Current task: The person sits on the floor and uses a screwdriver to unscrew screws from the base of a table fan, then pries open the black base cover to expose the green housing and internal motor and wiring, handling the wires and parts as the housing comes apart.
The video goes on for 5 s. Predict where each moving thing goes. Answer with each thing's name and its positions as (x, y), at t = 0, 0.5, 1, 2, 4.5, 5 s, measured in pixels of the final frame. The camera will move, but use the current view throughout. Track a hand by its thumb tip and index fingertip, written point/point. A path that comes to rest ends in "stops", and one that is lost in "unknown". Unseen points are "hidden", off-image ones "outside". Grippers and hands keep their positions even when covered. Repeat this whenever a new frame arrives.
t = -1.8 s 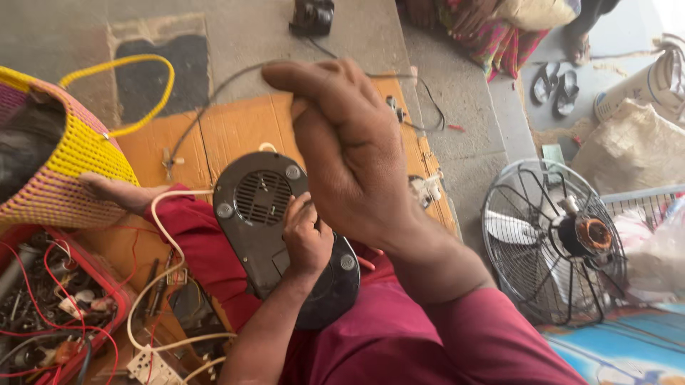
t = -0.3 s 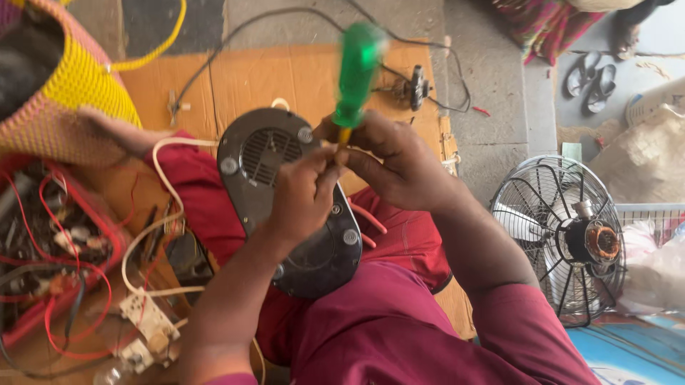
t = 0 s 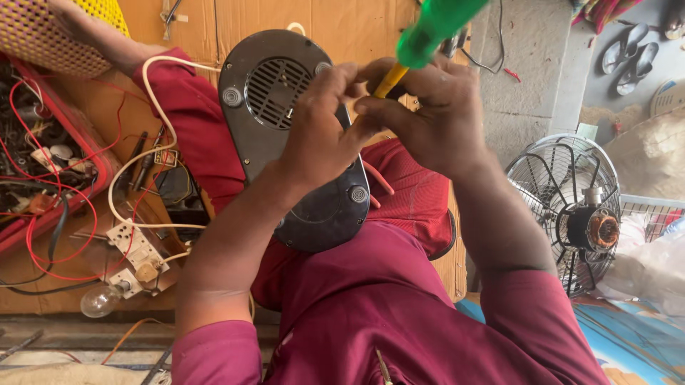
green-handled screwdriver: (400, 66) (395, 65) (421, 57) (498, 21) hidden hidden
white power cord with plug: (113, 184) (113, 184) (113, 184) (113, 184) (169, 229) (151, 230)
left hand: (378, 114)/(356, 82) (385, 120)/(358, 88) (279, 146)/(273, 134) (292, 111)/(285, 95) (157, 252)/(145, 270) (156, 255)/(141, 271)
right hand: (363, 105)/(368, 72) (377, 112)/(375, 67) (376, 120)/(384, 79) (431, 52)/(471, 4) unknown

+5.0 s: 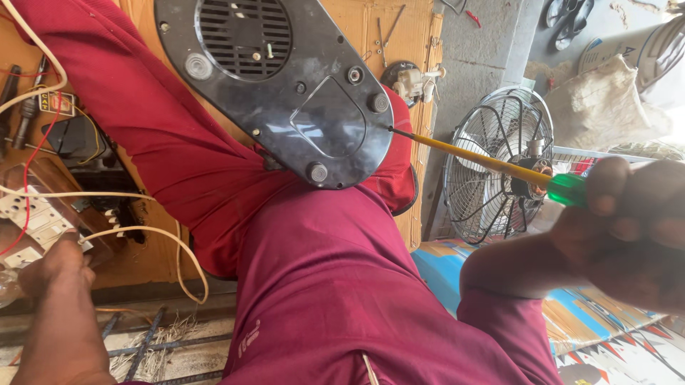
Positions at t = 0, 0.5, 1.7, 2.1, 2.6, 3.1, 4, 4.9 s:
black oval base cover: (284, 86) (284, 86) (284, 86) (284, 86) (284, 86) (284, 86) (284, 86) (290, 59)
green-handled screwdriver: hidden (540, 181) (492, 187) (521, 200) (570, 170) (501, 142) (554, 150) (602, 151)
white power cord with plug: (53, 195) (57, 194) outside outside outside outside outside outside
left hand: (69, 224)/(51, 244) (80, 233)/(59, 251) (95, 213)/(86, 214) (82, 213)/(81, 220) (90, 202)/(98, 218) (185, 224)/(167, 236) (210, 169)/(203, 161) (314, 141)/(309, 124)

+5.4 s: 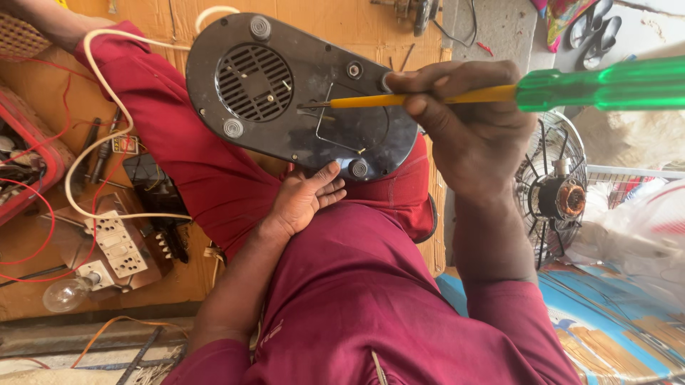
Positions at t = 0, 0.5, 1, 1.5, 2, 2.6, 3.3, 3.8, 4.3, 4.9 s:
green-handled screwdriver: (498, 94) (567, 187) (563, 174) (534, 198) (515, 177) (499, 182) (494, 177) (485, 169) (544, 167) (543, 164)
left hand: (331, 167)/(336, 162) (338, 164)/(342, 154) (335, 201)/(320, 191) (442, 178)/(458, 160) (448, 182)/(431, 162) (430, 179)/(442, 163) (430, 176)/(424, 156) (418, 165)/(417, 152) (373, 171)/(390, 136) (375, 169)/(386, 134)
right hand: (426, 103)/(462, 85) (539, 187)/(563, 167) (498, 173)/(529, 162) (451, 190)/(466, 180) (448, 185)/(462, 161) (438, 179)/(447, 164) (433, 183)/(445, 159) (425, 181)/(443, 150) (449, 172)/(466, 145) (456, 182)/(468, 160)

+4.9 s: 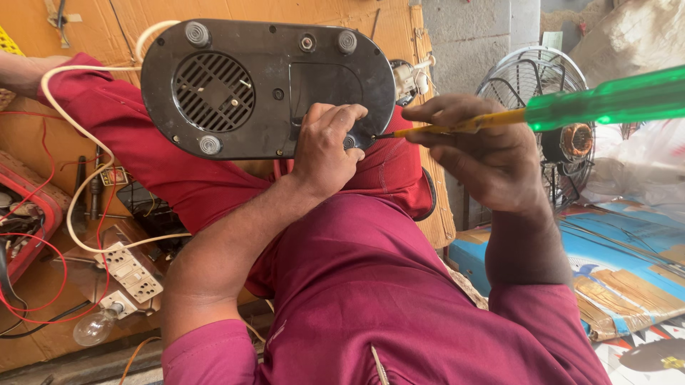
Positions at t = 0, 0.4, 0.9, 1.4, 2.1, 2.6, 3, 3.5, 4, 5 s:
green-handled screwdriver: (522, 115) (520, 125) (513, 136) (510, 128) (508, 130) (407, 185) (371, 186) stops
left hand: (361, 150)/(364, 112) (355, 121)/(346, 118) (321, 117)/(335, 115) (336, 138)/(338, 129) (328, 167)/(336, 153) (217, 140)/(215, 132) (190, 120)/(183, 110) (258, 93)/(255, 89) (255, 92)/(253, 92) (255, 90)/(248, 87)
right hand: (437, 150)/(445, 125) (428, 149)/(440, 122) (432, 151)/(441, 127) (424, 153)/(435, 131) (535, 140)/(544, 110) (419, 193)/(410, 184) (403, 176)/(391, 174) (263, 72)/(255, 68) (272, 56)/(271, 43) (293, 42)/(290, 26)

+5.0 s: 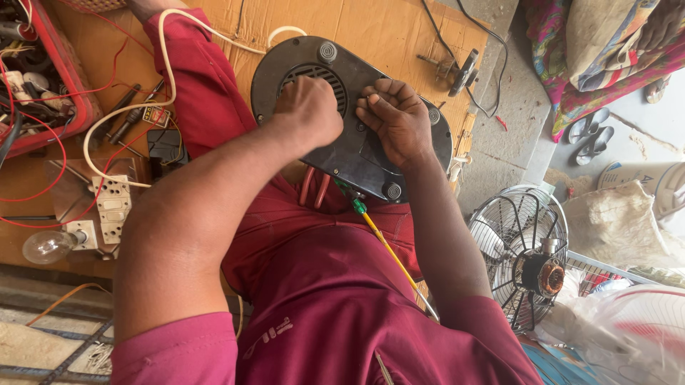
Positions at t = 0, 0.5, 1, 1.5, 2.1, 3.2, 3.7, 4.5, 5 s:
black oval base cover: (351, 122) (351, 122) (351, 122) (351, 122) (351, 122) (356, 117) (357, 107) (450, 75) (444, 77)
left hand: (325, 117)/(319, 111) (312, 119)/(310, 113) (303, 119)/(298, 111) (307, 117)/(299, 109) (306, 113)/(298, 112) (309, 143)/(285, 119) (301, 133)/(284, 124) (222, 67)/(216, 65) outside/(232, 1)
right hand: (376, 97)/(378, 85) (370, 97)/(373, 86) (368, 97)/(370, 86) (359, 96)/(360, 84) (356, 98)/(357, 87) (427, 128)/(441, 102) (447, 130)/(457, 104) (456, 122)/(460, 110) (466, 123)/(464, 118)

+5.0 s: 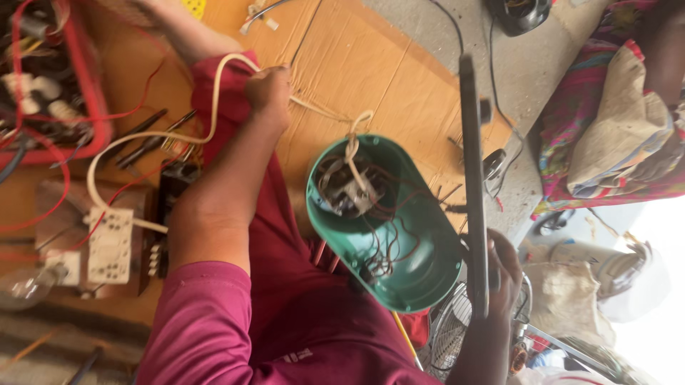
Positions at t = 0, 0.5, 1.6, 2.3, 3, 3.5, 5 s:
black oval base cover: (473, 187) (479, 183) (417, 201) (408, 192) (407, 212) (403, 215) (374, 204)
left hand: (288, 52)/(286, 60) (285, 37)/(284, 59) (350, 216)/(357, 203) (363, 222)/(348, 185) (299, 148)/(311, 144) (308, 132)/(324, 125) (255, 108)/(283, 108)
right hand: (489, 243)/(484, 232) (480, 246)/(482, 233) (470, 256)/(490, 241) (467, 257)/(486, 241) (470, 260)/(485, 242) (466, 260)/(481, 245) (431, 262)/(453, 223)

